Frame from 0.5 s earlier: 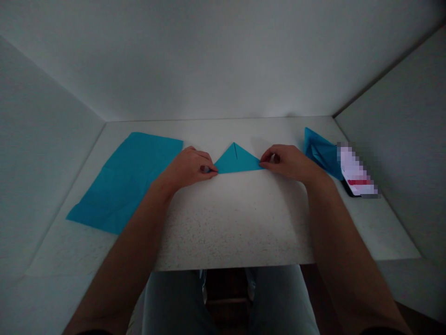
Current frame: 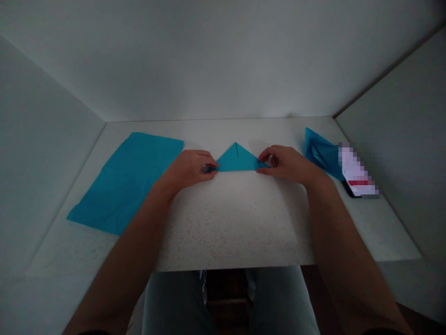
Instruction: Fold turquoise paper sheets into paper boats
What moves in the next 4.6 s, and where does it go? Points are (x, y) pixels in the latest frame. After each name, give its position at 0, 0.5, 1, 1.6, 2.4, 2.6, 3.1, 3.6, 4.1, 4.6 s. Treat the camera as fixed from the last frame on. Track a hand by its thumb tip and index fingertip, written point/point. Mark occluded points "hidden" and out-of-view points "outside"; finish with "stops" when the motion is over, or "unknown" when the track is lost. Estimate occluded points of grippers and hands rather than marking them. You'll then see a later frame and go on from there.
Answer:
turquoise folded paper boat: (237, 159) (235, 159) (234, 155) (233, 154) (229, 146) (227, 145) (229, 144) (235, 145) (234, 152) (238, 147)
left hand: (215, 170)/(217, 170) (215, 168)/(218, 167) (213, 158)/(216, 159) (214, 153)/(209, 153) (223, 143)/(222, 148) (220, 141)/(219, 144) (223, 146)/(218, 140) (221, 149)/(219, 147) (222, 147)/(218, 141) (221, 151)/(219, 150)
right hand: (258, 171)/(259, 163) (252, 170)/(256, 162) (259, 162)/(256, 156) (253, 148)/(252, 148) (232, 176)/(228, 165) (240, 163)/(238, 148) (247, 156)/(242, 144) (256, 144)/(254, 142) (253, 146)/(246, 146) (256, 151)/(253, 147)

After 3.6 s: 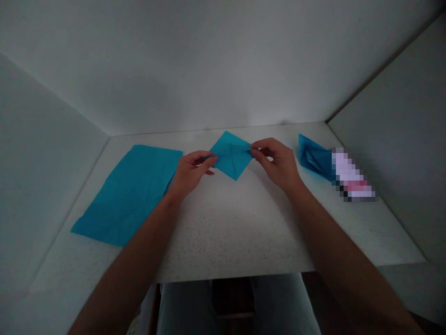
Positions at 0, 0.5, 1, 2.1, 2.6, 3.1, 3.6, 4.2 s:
left hand: (218, 158)/(216, 157) (218, 157)/(215, 151) (218, 161)/(216, 160) (223, 166)/(213, 159) (216, 156)/(215, 150) (224, 166)/(223, 158) (230, 172)/(230, 161) (231, 172)/(231, 156)
right hand: (251, 152)/(249, 150) (248, 155)/(242, 154) (250, 160)/(248, 155) (242, 165)/(245, 156) (247, 152)/(245, 147) (247, 153)/(249, 144) (245, 154)/(245, 144) (239, 162)/(243, 138)

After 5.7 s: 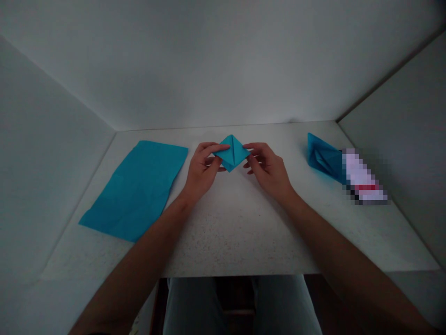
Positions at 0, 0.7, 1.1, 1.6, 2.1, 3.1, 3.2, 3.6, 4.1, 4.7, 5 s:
turquoise folded paper boat: (232, 153) (232, 157) (235, 170) (233, 173) (228, 149) (238, 168) (236, 168) (234, 169) (235, 162) (232, 153) (269, 135)
left hand: (224, 155)/(227, 148) (237, 169)/(224, 145) (237, 167)/(236, 160) (231, 159)/(228, 157) (200, 140)/(195, 141) (239, 185)/(237, 153) (238, 183)/(236, 160) (236, 180)/(242, 161) (232, 162)/(228, 164) (209, 140)/(205, 147) (193, 135)/(195, 142)
right hand: (246, 157)/(243, 149) (238, 167)/(246, 151) (236, 174)/(244, 175) (236, 169)/(244, 174) (252, 150)/(255, 145) (255, 165)/(241, 160) (255, 164)/(243, 158) (244, 173)/(242, 166) (246, 166)/(248, 155) (254, 154)/(257, 153) (292, 145)/(293, 138)

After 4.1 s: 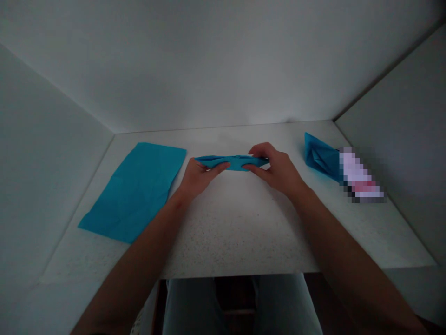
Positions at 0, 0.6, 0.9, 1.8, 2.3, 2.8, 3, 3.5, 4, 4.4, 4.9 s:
turquoise folded paper boat: (233, 163) (231, 153) (268, 135) (330, 192) stops
turquoise paper sheet: (133, 190) (133, 190) (133, 190) (133, 190) (140, 183) (146, 180) (144, 177) (198, 154) (229, 165) (229, 160) (224, 175)
left hand: (230, 163)/(226, 164) (207, 141)/(203, 148) (191, 136)/(193, 143) (184, 156)/(183, 151) (166, 199)/(150, 178) (173, 196)/(173, 188) (162, 192)/(166, 188) (76, 139)/(88, 129) (205, 156)/(200, 154) (200, 161)/(200, 155) (195, 156)/(194, 152)
right hand: (244, 166)/(247, 156) (251, 155)/(255, 153) (289, 145)/(290, 138) (338, 228)/(359, 207) (305, 265)/(311, 251) (329, 290)/(332, 273) (338, 291)/(341, 274) (342, 239)/(344, 199) (254, 153)/(257, 150) (257, 152)/(259, 152) (256, 155)/(254, 156)

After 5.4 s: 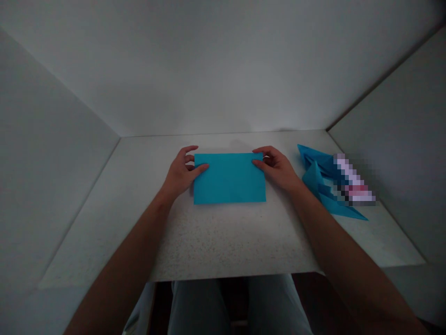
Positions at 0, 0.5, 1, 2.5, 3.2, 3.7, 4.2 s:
turquoise paper sheet: (229, 178) (227, 168) (228, 176) (233, 195) (231, 181) (232, 186) (227, 192)
left hand: (210, 165)/(198, 148) (210, 163)/(205, 155) (205, 166)/(198, 155) (220, 176)/(221, 165) (212, 175)/(208, 155) (220, 185)/(222, 179) (221, 188)/(227, 176)
right hand: (253, 162)/(253, 154) (253, 162)/(255, 148) (248, 170)/(251, 165) (245, 170)/(246, 154) (247, 170)/(252, 159) (248, 179)/(251, 173) (240, 193)/(230, 180)

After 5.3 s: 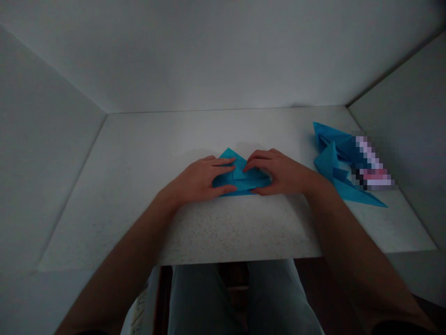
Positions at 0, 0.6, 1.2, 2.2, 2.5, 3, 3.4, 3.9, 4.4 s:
turquoise paper sheet: (233, 176) (233, 177) (232, 176) (235, 165) (239, 161) (238, 171) (236, 175) (236, 177) (237, 183)
left hand: (235, 190)/(238, 174) (218, 172)/(216, 166) (219, 180)/(209, 166) (218, 163)/(217, 161) (211, 160)/(217, 164) (222, 169)/(219, 156) (220, 174)/(212, 156) (218, 173)/(219, 161) (225, 181)/(229, 173)
right hand: (251, 192)/(243, 174) (250, 171)/(249, 168) (248, 176)/(250, 164) (254, 162)/(255, 161) (262, 160)/(255, 161) (253, 169)/(249, 166) (249, 175)/(247, 153) (248, 175)/(249, 157) (248, 179)/(244, 176)

